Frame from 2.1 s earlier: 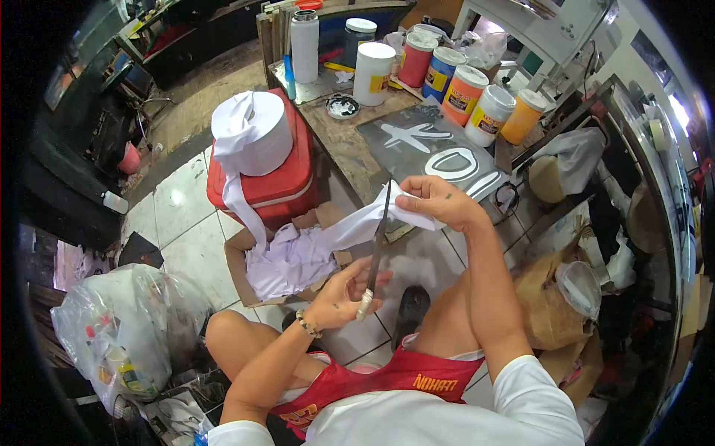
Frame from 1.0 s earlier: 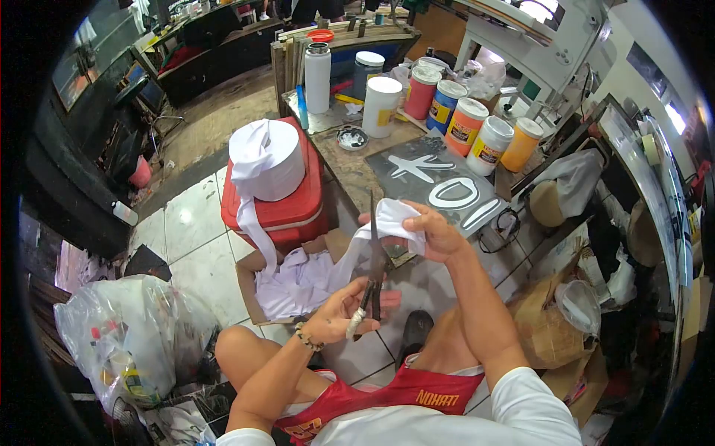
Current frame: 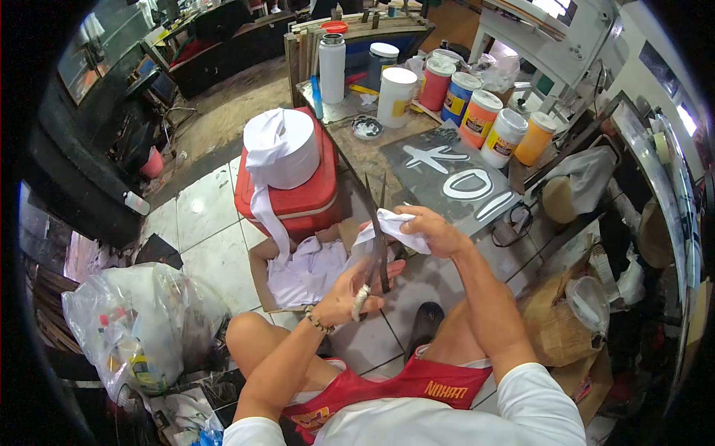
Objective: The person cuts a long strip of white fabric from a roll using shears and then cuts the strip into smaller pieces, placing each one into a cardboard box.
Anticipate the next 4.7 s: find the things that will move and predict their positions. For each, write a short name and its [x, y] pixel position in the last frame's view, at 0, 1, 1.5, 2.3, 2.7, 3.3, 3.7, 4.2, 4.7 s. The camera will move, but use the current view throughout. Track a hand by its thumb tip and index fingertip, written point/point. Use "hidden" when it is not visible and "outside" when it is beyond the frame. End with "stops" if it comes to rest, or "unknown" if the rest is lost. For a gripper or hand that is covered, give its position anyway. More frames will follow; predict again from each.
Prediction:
large metal shears: [379, 245] [346, 227] [320, 218] [257, 217] [388, 283] [384, 253] stops
long white fabric strip: [349, 259] [300, 267] [295, 273] [333, 277] [359, 260] [350, 249] [356, 249] [362, 253] [360, 256]
small white fabric piece: hidden [394, 234] [339, 255] hidden hidden hidden hidden hidden hidden
left hand: [385, 300]/[387, 252] [369, 270]/[358, 232] [337, 258]/[320, 223] [261, 247]/[250, 236] [376, 315]/[393, 284] [390, 300]/[392, 262] [391, 306]/[390, 266] stops
right hand: [403, 225]/[385, 220] [392, 230]/[371, 221] [344, 257]/[335, 258] [373, 210]/[377, 187] [413, 189]/[414, 171] [419, 201]/[420, 180] [420, 219]/[409, 203] [400, 214]/[398, 220] [394, 218]/[396, 220]

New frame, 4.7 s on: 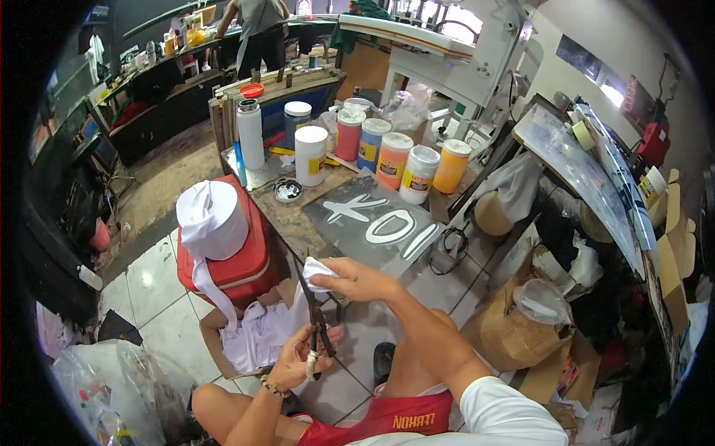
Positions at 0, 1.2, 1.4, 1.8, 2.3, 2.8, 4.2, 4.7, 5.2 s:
large metal shears: [314, 312] [316, 312] [311, 310] [311, 309] [269, 296] [250, 288] [214, 290] [331, 325] [309, 310]
long white fabric strip: [290, 317] [282, 322] [281, 326] [283, 325] [237, 342] [231, 347] [279, 325] [282, 310] [271, 310]
small white fabric piece: hidden hidden hidden hidden [296, 309] [279, 312] hidden hidden hidden
left hand: [332, 360]/[325, 321] [328, 358]/[325, 321] [325, 355]/[318, 314] [323, 356]/[320, 318] [296, 325]/[274, 297] [278, 317]/[256, 293] [230, 317]/[216, 299] [334, 364]/[340, 335] [323, 350]/[316, 316]
right hand: [312, 278]/[317, 279] [312, 276]/[297, 280] [307, 287]/[293, 291] [308, 282]/[297, 290] [285, 297]/[278, 304] [270, 309]/[265, 312] [313, 270]/[301, 255] [331, 255]/[324, 234] [322, 267]/[319, 249]

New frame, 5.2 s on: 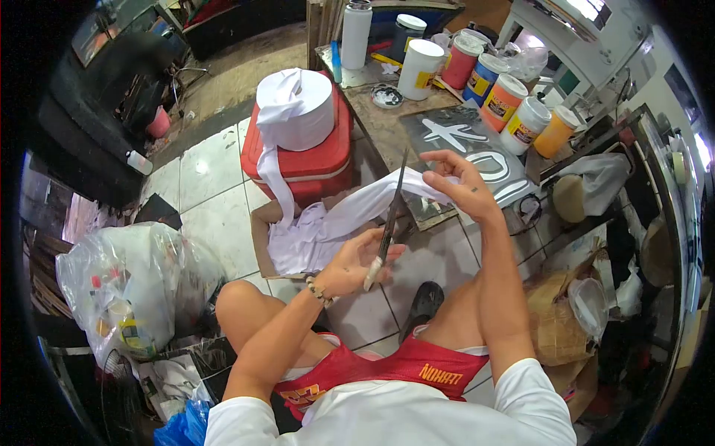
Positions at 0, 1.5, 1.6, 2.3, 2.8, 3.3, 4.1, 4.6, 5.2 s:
large metal shears: [391, 223] [394, 221] [396, 219] [380, 207] [335, 182] [274, 187] [409, 242] [392, 224] [398, 232]
long white fabric strip: [349, 212] [356, 219] [356, 218] [321, 227] [284, 237] [339, 232] [364, 211] [354, 216] [357, 217]
small white fabric piece: hidden hidden hidden [408, 204] [354, 217] hidden hidden hidden hidden
left hand: [393, 272]/[394, 232] [392, 277]/[400, 235] [391, 276]/[401, 235] [385, 254]/[381, 214] [355, 223]/[339, 193] [270, 219]/[263, 207] [396, 289]/[410, 263] [392, 273]/[400, 235] [399, 283]/[403, 247]
right hand: [425, 179]/[423, 160] [409, 181]/[393, 182] [409, 186]/[397, 187] [397, 194]/[384, 193] [354, 218]/[346, 222] [381, 193]/[381, 169] [435, 150]/[438, 149] [434, 162]/[438, 153] [418, 178]/[418, 184]

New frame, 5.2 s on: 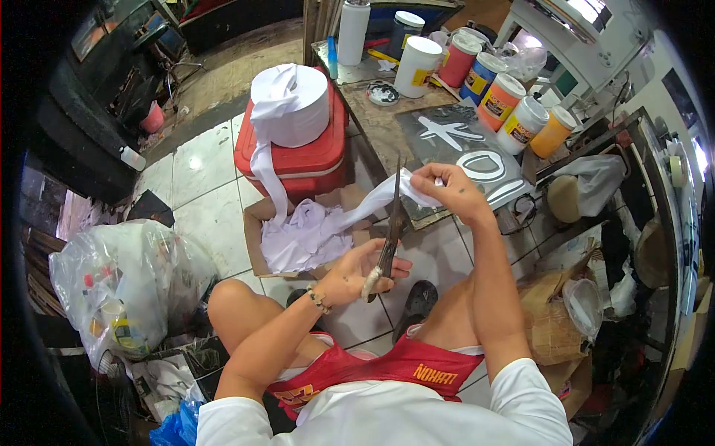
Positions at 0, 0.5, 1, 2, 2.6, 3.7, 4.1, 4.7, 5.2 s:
large metal shears: [393, 232] [390, 226] [390, 223] [381, 224] [317, 181] [289, 177] [404, 243] [381, 221] [389, 230]
long white fabric strip: [352, 216] [350, 217] [349, 217] [348, 221] [284, 235] [347, 222] [364, 203] [351, 203] [361, 214]
left hand: [394, 283]/[399, 246] [389, 286]/[398, 242] [386, 285]/[396, 240] [385, 273]/[388, 229] [349, 218]/[323, 191] [301, 211]/[291, 187] [392, 289]/[406, 264] [386, 273]/[388, 225] [387, 285]/[397, 239]
right hand: [415, 176]/[414, 183] [410, 173]/[401, 181] [407, 181]/[396, 188] [392, 202]/[374, 201] [360, 204]/[358, 208] [403, 168]/[404, 153] [440, 147]/[444, 140] [436, 175]/[424, 155] [416, 180]/[411, 188]

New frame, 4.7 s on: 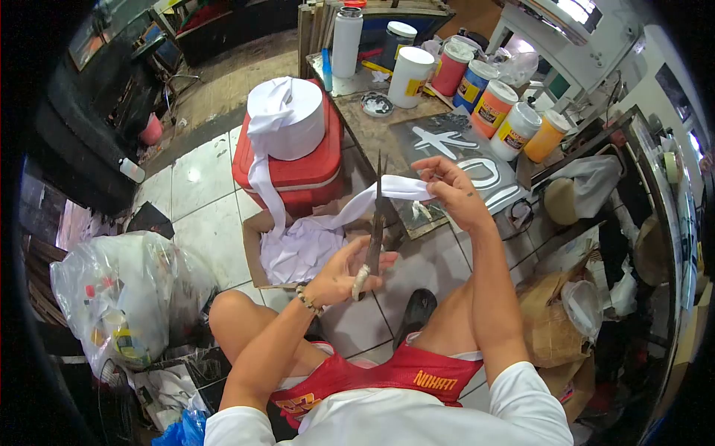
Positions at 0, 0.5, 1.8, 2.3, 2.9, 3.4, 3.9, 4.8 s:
large metal shears: [377, 232] [384, 240] [376, 231] [372, 229] [370, 230] [325, 196] [320, 195] [279, 192]
long white fabric strip: [346, 214] [356, 225] [349, 234] [337, 232] [333, 234] [285, 249] [339, 257] [363, 242]
left hand: [382, 282]/[383, 235] [383, 294]/[392, 248] [382, 285]/[384, 241] [380, 278]/[381, 234] [376, 282]/[381, 236] [354, 239]/[333, 207] [343, 237]/[321, 202] [272, 224]/[268, 207]
right hand: [429, 185]/[417, 166] [409, 191]/[405, 198] [390, 198]/[382, 203] [376, 206]/[366, 211] [375, 207]/[361, 205] [365, 226]/[357, 228] [355, 234]/[350, 237] [385, 201]/[387, 190]

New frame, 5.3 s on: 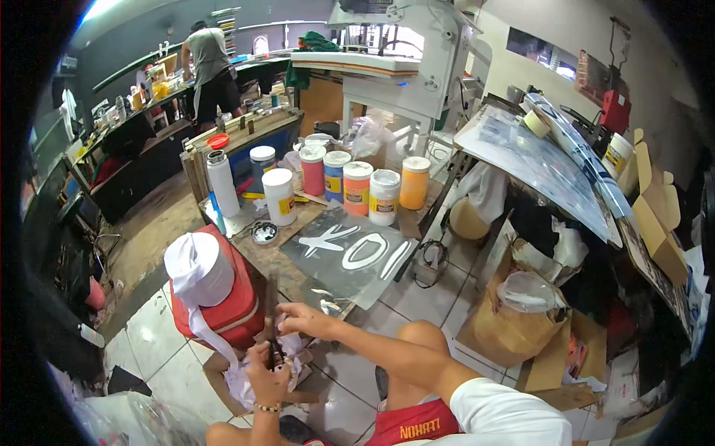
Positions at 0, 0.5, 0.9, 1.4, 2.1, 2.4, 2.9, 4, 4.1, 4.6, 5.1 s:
large metal shears: [270, 326] [296, 327] [298, 315] [300, 320] [297, 300] [295, 306] [292, 322] [300, 329] stops
long white fabric strip: [288, 351] [277, 349] [262, 347] [263, 351] [240, 365] [249, 360] [254, 359] [270, 339] stops
left hand: [286, 358]/[268, 345] [289, 430]/[318, 395] outside outside [297, 339]/[287, 325] [306, 348]/[283, 328] [303, 356]/[282, 331] [309, 360]/[295, 336] stops
right hand: [277, 316]/[272, 316] [283, 312]/[291, 326] [288, 302]/[291, 320] [290, 304]/[294, 319] [293, 280]/[291, 295] [288, 287]/[289, 300] [282, 308]/[286, 319] [302, 270]/[298, 275] [304, 268]/[298, 273] [307, 265]/[305, 273] [304, 269]/[297, 275]

